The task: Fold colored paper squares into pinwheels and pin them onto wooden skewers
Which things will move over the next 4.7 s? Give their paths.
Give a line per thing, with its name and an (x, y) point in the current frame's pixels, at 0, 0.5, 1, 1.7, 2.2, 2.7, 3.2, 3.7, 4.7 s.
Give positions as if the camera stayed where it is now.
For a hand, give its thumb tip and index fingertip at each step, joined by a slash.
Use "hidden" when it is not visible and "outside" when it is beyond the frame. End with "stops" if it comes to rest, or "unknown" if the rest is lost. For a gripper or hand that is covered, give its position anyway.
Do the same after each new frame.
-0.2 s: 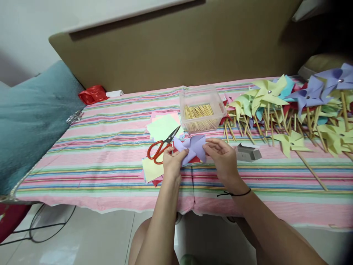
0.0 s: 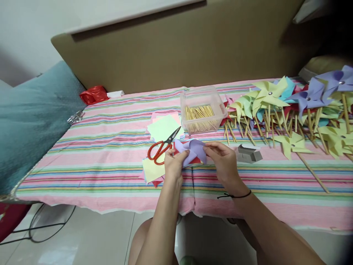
purple paper pinwheel: (191, 151) (190, 150) (193, 151) (197, 153) (197, 153) (200, 153) (196, 155) (190, 151) (191, 152)
small metal thumbtack: hidden hidden hidden hidden hidden hidden hidden (221, 156) (214, 150)
left hand: (190, 149)/(177, 151) (191, 150)/(175, 150) (194, 151)/(176, 148) (197, 153)/(179, 148) (198, 154)/(180, 148) (200, 152)/(185, 144) (197, 154)/(180, 148) (191, 151)/(173, 147) (192, 151)/(175, 147)
right hand: (204, 147)/(205, 146) (199, 151)/(198, 151) (198, 152)/(199, 152) (199, 152)/(208, 143) (198, 153)/(209, 142) (200, 152)/(211, 142) (198, 153)/(208, 142) (228, 153)/(222, 153) (217, 151)/(214, 152)

